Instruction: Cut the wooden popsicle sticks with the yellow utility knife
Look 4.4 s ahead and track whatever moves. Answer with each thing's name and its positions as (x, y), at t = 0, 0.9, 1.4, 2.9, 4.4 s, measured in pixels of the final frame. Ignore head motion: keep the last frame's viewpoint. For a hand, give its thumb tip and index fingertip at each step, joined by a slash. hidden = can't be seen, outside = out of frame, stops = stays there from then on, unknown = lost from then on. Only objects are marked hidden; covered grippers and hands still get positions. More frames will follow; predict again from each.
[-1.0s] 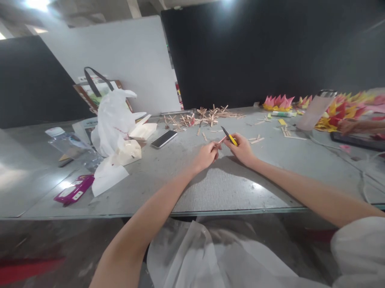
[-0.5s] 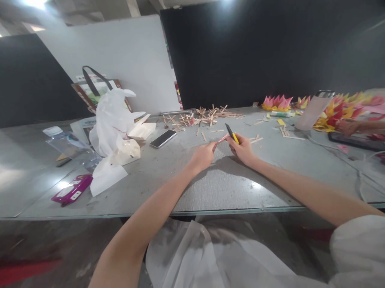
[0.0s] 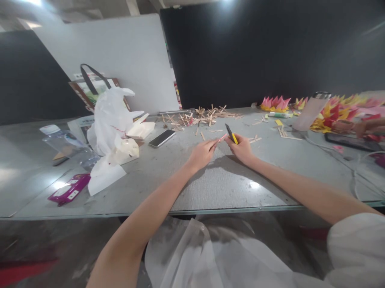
yellow utility knife: (232, 135) (227, 140) (224, 144) (227, 137) (230, 154)
wooden popsicle stick: (214, 145) (210, 142) (205, 139) (213, 153) (218, 162)
left hand: (216, 145)/(220, 141) (219, 141)/(217, 143) (212, 137)/(204, 139) (213, 153)/(213, 156) (217, 162)/(215, 163)
right hand: (224, 138)/(229, 143) (221, 143)/(224, 149) (219, 147)/(221, 144) (226, 140)/(224, 138) (229, 156)/(239, 158)

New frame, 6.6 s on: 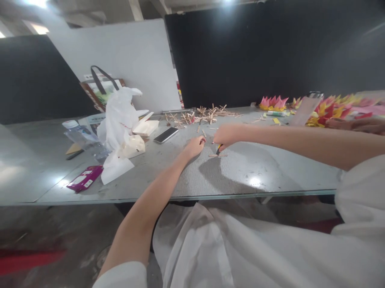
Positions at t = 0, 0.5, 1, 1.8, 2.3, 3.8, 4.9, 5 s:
yellow utility knife: (220, 148) (219, 149) (219, 140) (216, 139) (217, 139) (222, 134) stops
wooden popsicle stick: (219, 156) (219, 156) (210, 147) (204, 132) (205, 132) (212, 148) stops
left hand: (203, 142)/(206, 143) (201, 142)/(205, 143) (195, 139)/(200, 140) (200, 142)/(202, 128) (202, 141)/(206, 128) (216, 157)/(216, 150) (218, 153)/(213, 148) (218, 155)/(213, 148)
right hand: (221, 151)/(223, 145) (219, 153)/(220, 146) (218, 142)/(224, 139) (219, 143)/(216, 136) (219, 144)/(214, 136) (224, 138)/(220, 131) stops

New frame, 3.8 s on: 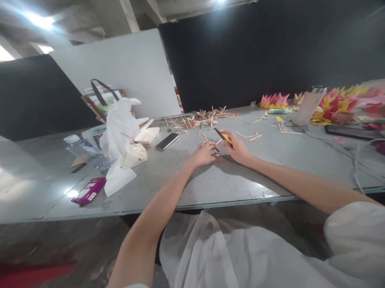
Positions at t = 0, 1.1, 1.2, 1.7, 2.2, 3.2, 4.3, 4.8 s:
yellow utility knife: (224, 137) (224, 137) (224, 137) (223, 138) (228, 131) (242, 134) (227, 143) (229, 138)
wooden popsicle stick: (215, 152) (215, 150) (215, 150) (213, 152) (208, 145) hidden (219, 151) (222, 147)
wooden popsicle stick: hidden hidden hidden hidden hidden (233, 139) (223, 151) (224, 147)
left hand: (220, 160)/(219, 153) (221, 156)/(216, 151) (222, 159)/(216, 152) (217, 155)/(214, 153) (210, 148)/(209, 149) (204, 145)/(207, 146) (220, 152)/(218, 152) (217, 147)/(215, 152)
right hand: (226, 142)/(221, 134) (226, 143)/(221, 134) (226, 143)/(221, 134) (225, 143)/(220, 135) (229, 136)/(227, 130) (240, 139)/(242, 139) (225, 151)/(230, 151) (225, 144)/(231, 146)

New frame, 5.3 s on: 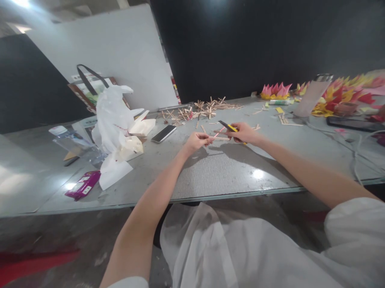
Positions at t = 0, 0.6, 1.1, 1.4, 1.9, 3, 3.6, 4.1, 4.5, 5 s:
yellow utility knife: (229, 126) (230, 126) (227, 129) (225, 135) (229, 137) (228, 149) stops
wooden popsicle stick: (221, 138) (221, 150) (221, 150) (221, 150) (215, 154) (221, 155) stops
wooden popsicle stick: (222, 138) (217, 135) (215, 137) (215, 141) (219, 147) (227, 136) stops
left hand: (215, 140)/(213, 143) (211, 145)/(215, 144) (215, 132)/(215, 141) (212, 141)/(210, 144) (211, 151)/(210, 151) (216, 155)/(214, 155) stops
right hand: (223, 134)/(227, 135) (225, 134)/(225, 134) (222, 138)/(224, 137) (221, 142)/(225, 137) (225, 147)/(229, 135) (229, 150)/(228, 154) stops

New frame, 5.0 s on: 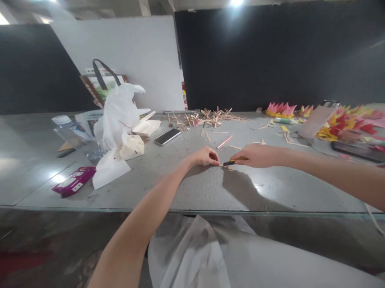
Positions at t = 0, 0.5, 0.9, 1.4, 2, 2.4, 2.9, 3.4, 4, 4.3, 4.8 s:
yellow utility knife: (232, 162) (232, 163) (228, 161) (225, 163) (220, 147) stops
wooden popsicle stick: (226, 168) (226, 168) (225, 168) (223, 167) (210, 154) (209, 141) (207, 141) (208, 142) stops
left hand: (220, 166)/(218, 165) (219, 166)/(217, 165) (220, 166)/(217, 166) (218, 154)/(215, 156) (192, 137)/(194, 137) (202, 142)/(204, 132) (211, 148)/(212, 136) (213, 145)/(213, 138) (211, 146)/(214, 136) stops
right hand: (236, 162)/(236, 168) (236, 161)/(238, 168) (235, 160)/(241, 161) (233, 160)/(235, 161) (220, 150)/(222, 154) (226, 146)/(220, 141) (223, 151)/(215, 144) (225, 152)/(216, 144) stops

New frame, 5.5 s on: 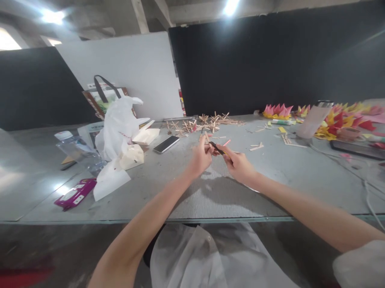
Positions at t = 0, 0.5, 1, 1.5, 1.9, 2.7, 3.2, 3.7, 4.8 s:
left hand: (213, 146)/(212, 135) (214, 147)/(215, 138) (214, 146)/(215, 137) (215, 145)/(215, 136) (216, 145)/(215, 136) (214, 147)/(216, 139) (212, 148)/(217, 138) (209, 152)/(217, 142) (214, 141)/(207, 141)

